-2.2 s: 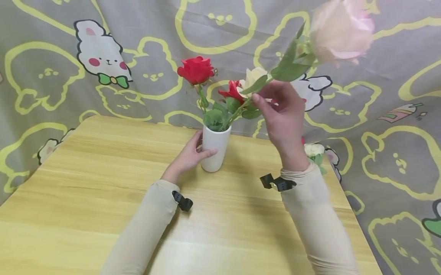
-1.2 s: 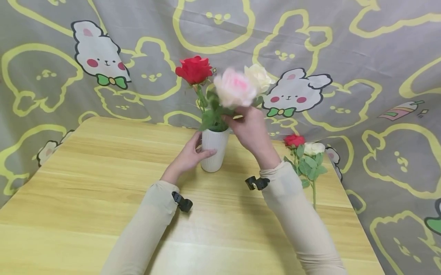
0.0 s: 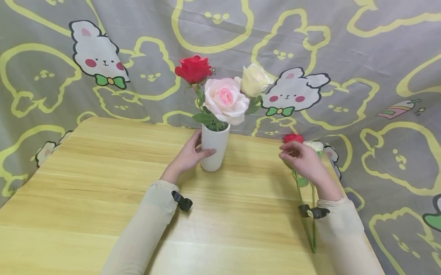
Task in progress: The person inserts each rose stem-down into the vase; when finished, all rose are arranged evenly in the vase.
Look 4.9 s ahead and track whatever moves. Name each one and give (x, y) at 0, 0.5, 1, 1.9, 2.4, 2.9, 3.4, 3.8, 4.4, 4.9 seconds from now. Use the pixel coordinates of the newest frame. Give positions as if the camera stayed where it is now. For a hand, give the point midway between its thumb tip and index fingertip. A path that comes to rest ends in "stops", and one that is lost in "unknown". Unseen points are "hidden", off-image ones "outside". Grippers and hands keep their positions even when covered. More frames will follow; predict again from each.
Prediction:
red rose: (293, 142) (293, 142) (297, 159) (299, 156) (305, 140) (313, 116) (316, 107) (327, 96) (352, 72) (366, 60)
right hand: (282, 152) (300, 170) (303, 181) (302, 178) (306, 163) (304, 149) (300, 146) (300, 139) (305, 124) (309, 104)

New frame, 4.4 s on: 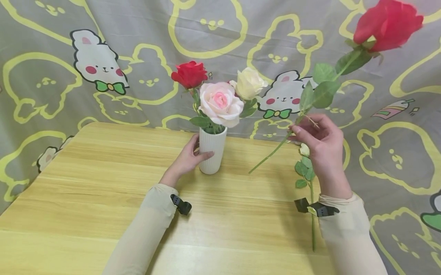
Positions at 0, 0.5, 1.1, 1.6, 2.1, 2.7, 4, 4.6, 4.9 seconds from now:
red rose: (338, 75) (350, 63) (358, 44) (315, 41) (282, 56) (276, 70) (277, 79) stops
right hand: (298, 125) (301, 106) (307, 81) (269, 85) (235, 109) (228, 121) (242, 130) (270, 145) (278, 145)

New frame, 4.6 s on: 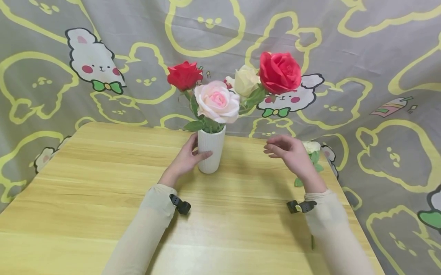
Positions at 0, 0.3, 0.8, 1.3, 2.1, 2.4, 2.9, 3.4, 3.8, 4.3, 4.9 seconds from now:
cream rose: (314, 158) (314, 158) (314, 158) (314, 158) (314, 158) (307, 168) (306, 170) (307, 168) (307, 168) (305, 154) (307, 139)
right hand: (268, 144) (277, 144) (289, 149) (309, 163) (318, 185) (314, 188) (316, 189) (313, 190) (313, 186) (305, 176) (299, 163)

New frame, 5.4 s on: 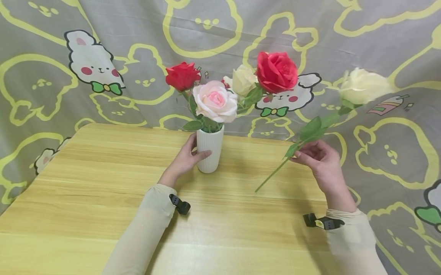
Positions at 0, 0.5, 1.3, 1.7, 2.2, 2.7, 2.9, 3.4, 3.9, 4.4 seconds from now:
cream rose: (325, 122) (340, 108) (361, 93) (363, 83) (365, 77) (325, 55) (308, 50) (265, 42) (243, 47) (250, 48)
right hand: (299, 151) (304, 140) (295, 113) (292, 109) (292, 99) (260, 92) (252, 91) (239, 80) (230, 83) (226, 96)

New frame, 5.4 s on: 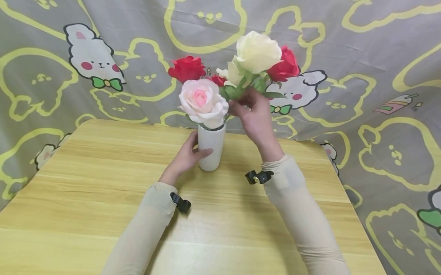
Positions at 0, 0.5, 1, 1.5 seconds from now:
cream rose: (254, 63) (239, 77) stops
right hand: (232, 99) (226, 110) (239, 107) (250, 119)

